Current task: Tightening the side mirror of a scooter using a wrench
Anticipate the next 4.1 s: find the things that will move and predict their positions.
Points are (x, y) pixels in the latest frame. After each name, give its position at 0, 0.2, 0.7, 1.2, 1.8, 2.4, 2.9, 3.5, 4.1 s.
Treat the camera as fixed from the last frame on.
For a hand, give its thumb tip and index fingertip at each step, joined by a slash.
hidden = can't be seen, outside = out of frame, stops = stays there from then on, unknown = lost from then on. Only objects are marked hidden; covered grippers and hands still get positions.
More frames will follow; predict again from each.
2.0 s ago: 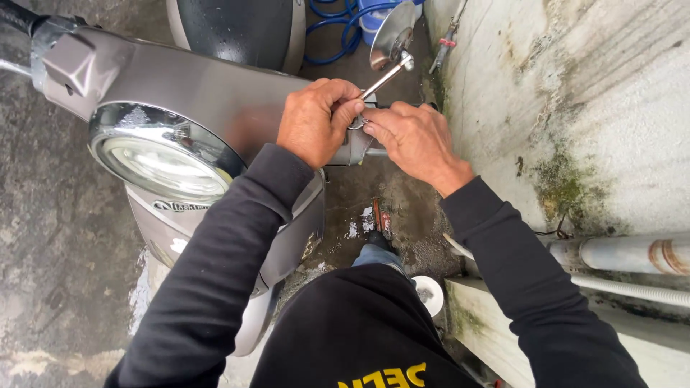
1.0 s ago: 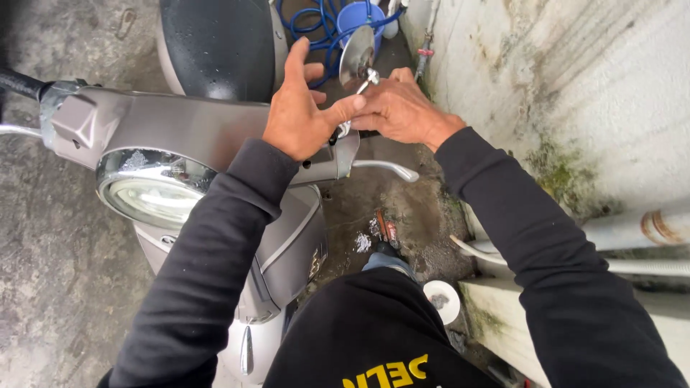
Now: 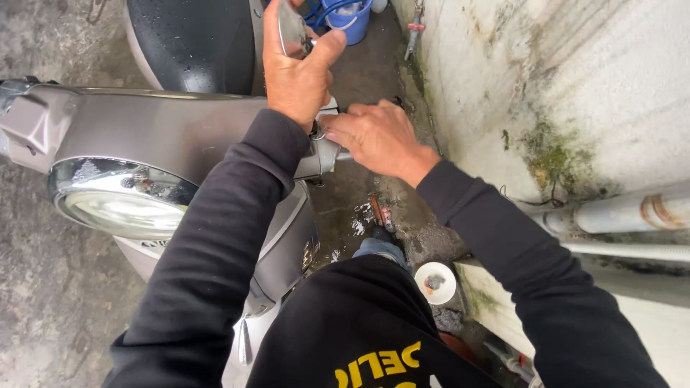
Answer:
round chrome side mirror: (293, 32) (292, 27) (343, 36) (339, 40) (326, 38) (297, 42) (296, 44) (272, 55) (282, 53)
small silver open-end wrench: (320, 133) (331, 141) hidden hidden (343, 112) (325, 131) (346, 120) (320, 120) (323, 118)
left hand: (339, 32)/outside (339, 32)/outside (374, 71)/(379, 13) (369, 63)/(369, 10) (358, 54)/(354, 47) (334, 34)/(315, 26) (328, 21)/(300, 24) (317, 31)/(287, 43) (308, 32)/(274, 43)
right hand: (331, 131)/(324, 121) (343, 143)/(338, 128) (322, 105)/(332, 97) (319, 99)/(321, 101) (319, 118)/(332, 124) (332, 135)/(329, 125) (336, 123)/(330, 114) (323, 118)/(322, 118) (327, 120)/(323, 116)

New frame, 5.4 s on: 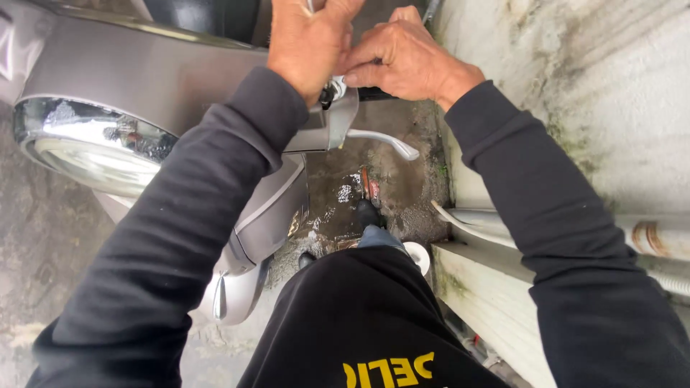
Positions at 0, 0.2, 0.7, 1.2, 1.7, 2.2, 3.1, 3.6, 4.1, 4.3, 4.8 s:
round chrome side mirror: (313, 5) (315, 8) (322, 1) outside outside outside outside outside outside outside outside
left hand: outside/(336, 11) outside/(339, 9) (363, 5)/(357, 21) unknown
right hand: (342, 80)/(336, 78) (336, 77)/(337, 71) (322, 75)/(323, 70) (309, 72)/(303, 55) (315, 82)/(313, 75) (317, 69)/(315, 61) (321, 88)/(325, 88) (324, 94)/(327, 102) (322, 81)/(317, 83) (327, 86)/(333, 94) (330, 99)/(329, 94)

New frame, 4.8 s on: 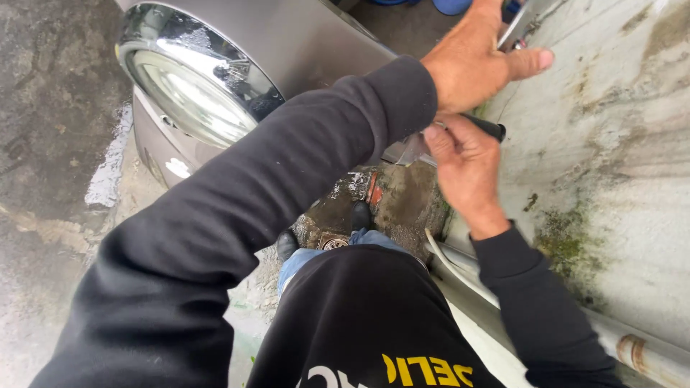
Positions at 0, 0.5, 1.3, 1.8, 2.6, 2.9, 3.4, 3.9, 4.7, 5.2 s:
round chrome side mirror: (515, 26) (515, 29) (535, 50) (546, 60) (547, 60) (545, 69) (544, 80) (544, 85) (550, 85) (538, 90)
small silver open-end wrench: hidden hidden hidden hidden hidden hidden hidden hidden (592, 54) (578, 86)
left hand: (544, 62)/outside (542, 66)/outside (555, 87)/(559, 30) (563, 78)/(564, 41) (556, 80)/(557, 65) (555, 86)/(561, 72) (563, 101)/(570, 90) (564, 109)/(569, 100) (525, 113)/(523, 110) (524, 116)/(504, 129)
right hand: (430, 131)/(428, 124) (439, 120)/(435, 111) (478, 123)/(427, 109) (456, 134)/(426, 101) (446, 129)/(446, 84) (445, 120)/(452, 78) (429, 119)/(447, 86) (427, 118)/(439, 129) (528, 61)/(547, 76) (542, 65)/(551, 107)

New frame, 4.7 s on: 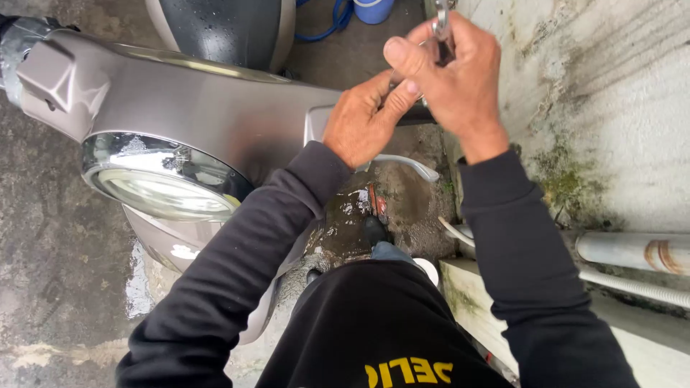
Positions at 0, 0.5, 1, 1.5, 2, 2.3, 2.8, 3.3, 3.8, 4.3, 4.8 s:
round chrome side mirror: (431, 56) (426, 64) (413, 73) (412, 77) (414, 69) (420, 74) (410, 73) (424, 76) (445, 73) (466, 65) (466, 65)
small silver open-end wrench: (441, 22) (447, 49) hidden hidden hidden (505, 22) (461, 34) (494, 84) (428, 144) (390, 168) (322, 283)
left hand: (414, 89)/(422, 84) (418, 90)/(418, 105) (415, 93)/(418, 102) (413, 99)/(416, 106) (414, 95)/(411, 108) (382, 60)/(418, 57) (409, 87)/(416, 75) (327, 52)/(345, 16) (393, 112)/(393, 88) (308, 142)/(312, 121) (158, 205)/(77, 139)
right hand: (395, 48)/(421, 52) (409, 47)/(439, 73) (411, 50)/(429, 62) (412, 55)/(435, 71) (413, 53)/(437, 77) (468, 17)/(452, 37) (419, 33)/(437, 64) (474, 47)/(466, 50) (413, 124)/(409, 110) (379, 165)/(383, 147) (318, 281)/(322, 256)

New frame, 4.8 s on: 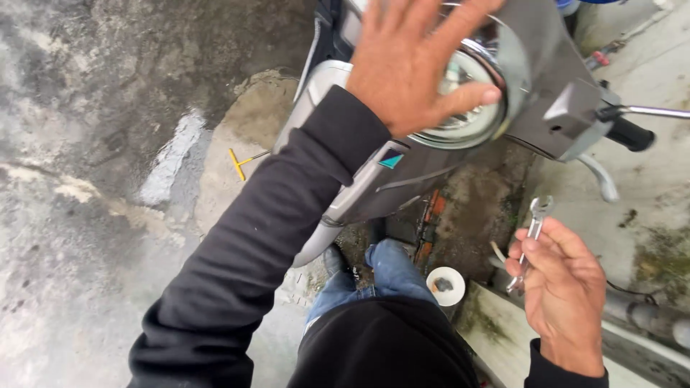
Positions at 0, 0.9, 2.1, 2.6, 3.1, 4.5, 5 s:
small silver open-end wrench: (529, 244) hidden (457, 42) (305, 52) (244, 56) outside outside
left hand: (504, 97)/outside (335, 103)/(345, 46) outside outside outside outside outside
right hand: (530, 241)/(541, 220) (384, 79)/(467, 50) (436, 73)/(482, 54) unknown

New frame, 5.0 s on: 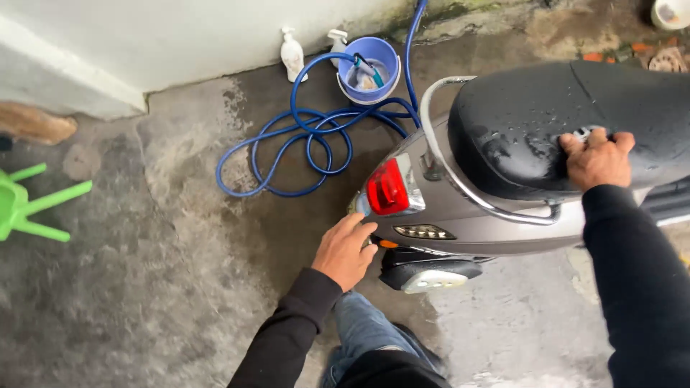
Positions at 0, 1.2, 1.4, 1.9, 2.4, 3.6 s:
small silver open-end wrench: (585, 135) outside outside outside (681, 279) outside
left hand: (372, 247)/(374, 227) (566, 363)/(563, 348) outside outside outside outside
right hand: (564, 137)/(590, 146) outside outside outside outside/(685, 286) outside

